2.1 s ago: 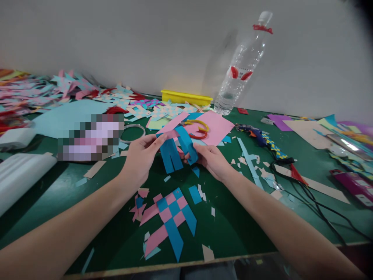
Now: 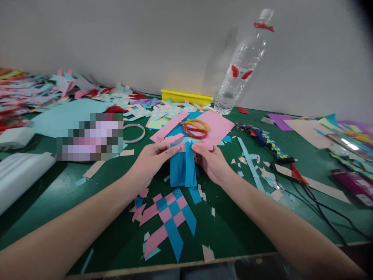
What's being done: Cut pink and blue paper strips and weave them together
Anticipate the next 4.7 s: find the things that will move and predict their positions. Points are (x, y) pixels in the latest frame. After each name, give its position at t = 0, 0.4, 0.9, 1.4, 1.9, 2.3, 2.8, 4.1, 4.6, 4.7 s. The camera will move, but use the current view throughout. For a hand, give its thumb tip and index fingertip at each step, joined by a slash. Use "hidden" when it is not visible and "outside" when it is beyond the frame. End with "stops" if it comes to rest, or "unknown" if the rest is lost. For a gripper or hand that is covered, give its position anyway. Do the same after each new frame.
left hand: (182, 146)/(180, 154) (182, 147)/(183, 151) (182, 149)/(181, 154) (178, 145)/(178, 149) (181, 147)/(179, 154) (182, 147)/(183, 140) (180, 148)/(181, 139) (182, 148)/(182, 142) stops
right hand: (193, 145)/(195, 152) (192, 146)/(194, 152) (195, 144)/(195, 147) (194, 143)/(190, 147) (189, 150)/(186, 156) (188, 152)/(185, 155) (188, 151)/(186, 155) (193, 145)/(191, 158) (188, 152)/(190, 164) (187, 152)/(189, 163)

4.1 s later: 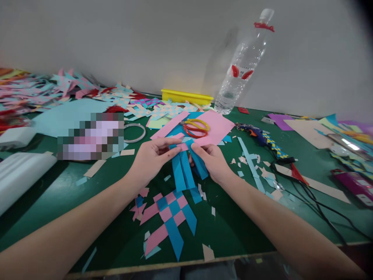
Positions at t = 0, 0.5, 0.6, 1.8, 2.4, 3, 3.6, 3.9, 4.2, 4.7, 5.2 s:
blue paper strips with a pink cross strip: (186, 163) (185, 164) (185, 164) (186, 164) (181, 166) (184, 170) stops
left hand: (182, 148)/(182, 141) (183, 149)/(183, 143) (182, 150)/(183, 143) (181, 147)/(181, 139) (180, 148)/(177, 141) (180, 156)/(183, 149) (179, 157)/(184, 151) (180, 161)/(182, 154) (179, 162)/(181, 153) (180, 162)/(181, 155) (180, 160)/(183, 152)
right hand: (193, 144)/(191, 158) (188, 152)/(190, 163) (187, 152)/(189, 163) (193, 145)/(193, 153) (189, 150)/(190, 145) (192, 153)/(192, 152) (189, 157)/(189, 155) (191, 154)/(191, 152) (188, 159)/(186, 154) stops

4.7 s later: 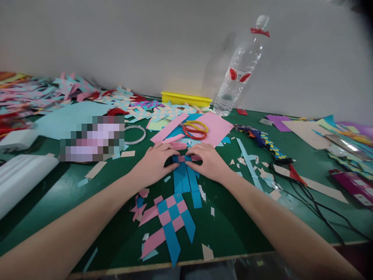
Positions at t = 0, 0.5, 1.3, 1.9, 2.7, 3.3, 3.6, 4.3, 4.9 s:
left hand: (179, 163)/(180, 157) (180, 161)/(182, 153) (176, 162)/(177, 158) (179, 163)/(182, 160) (180, 162)/(182, 158) (180, 161)/(183, 156) (180, 160)/(182, 156) (177, 159)/(182, 153) (147, 132)/(145, 124)
right hand: (187, 163)/(186, 156) (187, 163)/(186, 157) (187, 163)/(186, 158) (188, 163)/(186, 159) (193, 160)/(193, 160) (193, 159)/(192, 159) (193, 158)/(191, 156) (182, 229)/(167, 199) (181, 232)/(166, 203)

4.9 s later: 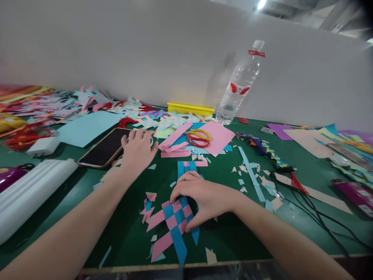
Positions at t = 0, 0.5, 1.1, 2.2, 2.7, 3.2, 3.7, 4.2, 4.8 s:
pink and blue checkered woven piece: (178, 216) (176, 210) (204, 148) (208, 142) stops
folded pink paper strip: (175, 154) (175, 154) (175, 154) (178, 156) (178, 155) (178, 149) (173, 141) (199, 165) (198, 165)
left hand: (155, 141)/(154, 134) (146, 138)/(141, 130) (157, 141)/(159, 136) (172, 156)/(173, 155) (172, 155)/(171, 156) (169, 153)/(169, 155) (166, 143)/(166, 145) (189, 170)/(192, 171) (186, 165)/(189, 164)
right hand: (187, 234)/(173, 206) (182, 218)/(168, 201) (211, 143)/(212, 139) (218, 140)/(222, 141) (219, 140)/(222, 142) (219, 141)/(225, 143) (211, 146)/(213, 145) (193, 167)/(191, 147) (194, 170)/(189, 160)

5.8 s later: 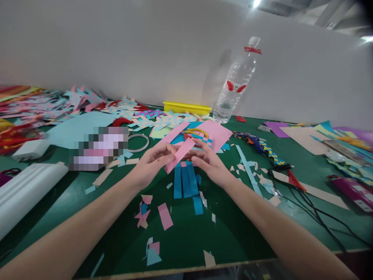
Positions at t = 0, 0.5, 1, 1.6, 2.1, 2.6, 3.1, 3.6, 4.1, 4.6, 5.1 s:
folded pink paper strip: (180, 155) (188, 153) (177, 154) (176, 150) (155, 146) (141, 158) (151, 163) (161, 162) (159, 164) (165, 164) (169, 162)
left hand: (175, 155)/(174, 158) (180, 158)/(183, 164) (173, 150)/(185, 162) (176, 154)/(177, 156) (161, 147)/(163, 148) (141, 141)/(142, 142) (150, 150)/(154, 151) (158, 155)/(163, 154) (156, 154)/(160, 152) (162, 157)/(167, 157) (168, 157)/(174, 155)
right hand: (192, 158)/(192, 138) (203, 150)/(196, 137) (197, 161)/(187, 143) (199, 160)/(195, 138) (201, 155)/(191, 144) (193, 151)/(186, 151) (193, 161)/(186, 159) (193, 164)/(184, 160) (194, 164)/(182, 161) (195, 166)/(184, 164) (194, 162)/(186, 160)

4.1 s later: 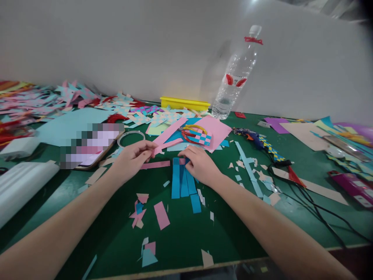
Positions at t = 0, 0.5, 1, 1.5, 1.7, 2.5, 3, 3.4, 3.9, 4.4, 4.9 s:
folded pink paper strip: (155, 161) (161, 161) (165, 160) (166, 161) (162, 163) (160, 172) (166, 162) (169, 166) (168, 167) (164, 166) (185, 177)
left hand: (152, 151)/(156, 149) (158, 154)/(163, 154) (164, 154)/(170, 151) (168, 156)/(172, 152) (168, 156)/(170, 153) (168, 162)/(170, 161) (164, 153)/(165, 152) (172, 163)/(173, 165) (171, 161)/(173, 162) (163, 157)/(165, 152) (168, 179)/(170, 170)
right hand: (192, 161)/(179, 158) (193, 163)/(182, 162) (191, 159)/(183, 157) (187, 157)/(181, 155) (187, 158)/(180, 156) (187, 160)/(180, 155) (184, 157)/(181, 154) (187, 158)/(181, 154) (185, 160)/(180, 156) (186, 162)/(179, 157) (183, 170)/(182, 169)

